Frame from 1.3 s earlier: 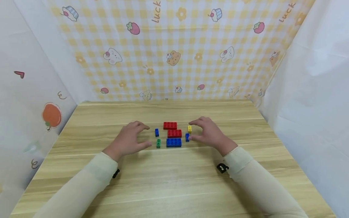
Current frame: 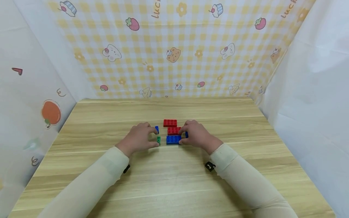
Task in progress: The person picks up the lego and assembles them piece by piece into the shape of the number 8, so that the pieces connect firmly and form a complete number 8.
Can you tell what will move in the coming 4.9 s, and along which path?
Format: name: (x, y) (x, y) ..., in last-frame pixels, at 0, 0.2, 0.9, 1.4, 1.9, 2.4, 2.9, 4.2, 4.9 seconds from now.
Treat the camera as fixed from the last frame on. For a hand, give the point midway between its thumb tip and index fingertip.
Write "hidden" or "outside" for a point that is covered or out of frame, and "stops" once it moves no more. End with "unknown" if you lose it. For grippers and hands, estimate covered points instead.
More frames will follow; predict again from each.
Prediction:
small green lego brick: (159, 140) (159, 140) (159, 140) (159, 140) (164, 136) (168, 137) stops
left hand: (156, 142) (155, 142) (156, 142) (157, 141) (162, 138) (166, 138) stops
right hand: (177, 140) (177, 141) (177, 140) (178, 140) (178, 140) (178, 140) (178, 140) (180, 138) (188, 132)

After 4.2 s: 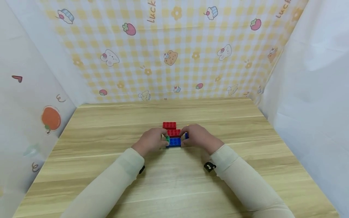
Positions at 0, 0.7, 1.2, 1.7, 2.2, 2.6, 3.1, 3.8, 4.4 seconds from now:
small blue lego brick: (187, 136) (187, 136) (186, 136) (187, 135) (187, 135) (185, 134) (182, 136) (179, 138) (178, 139)
right hand: (179, 140) (187, 134) (185, 137) (185, 137) (185, 136) (184, 136) (180, 138) (177, 140) (177, 141)

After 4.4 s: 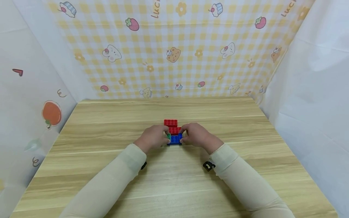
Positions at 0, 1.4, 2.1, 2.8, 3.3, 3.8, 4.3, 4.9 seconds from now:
right hand: (178, 139) (178, 131) (179, 129) (178, 131) (179, 131) (179, 131) (180, 129) (181, 128)

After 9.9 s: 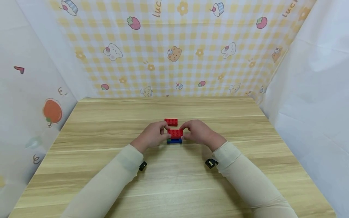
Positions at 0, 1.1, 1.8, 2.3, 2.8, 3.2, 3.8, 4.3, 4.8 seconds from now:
left hand: (168, 134) (168, 136) (168, 136) (168, 135) (160, 123) (156, 126) (155, 129) stops

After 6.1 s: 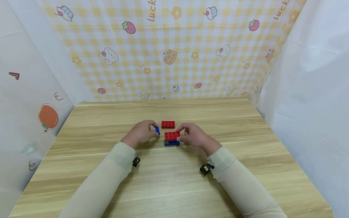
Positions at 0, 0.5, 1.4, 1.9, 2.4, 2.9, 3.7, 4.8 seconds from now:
small blue lego brick: (158, 130) (160, 129) (164, 131) (166, 132) stops
left hand: (155, 132) (157, 131) (162, 133) (164, 134) stops

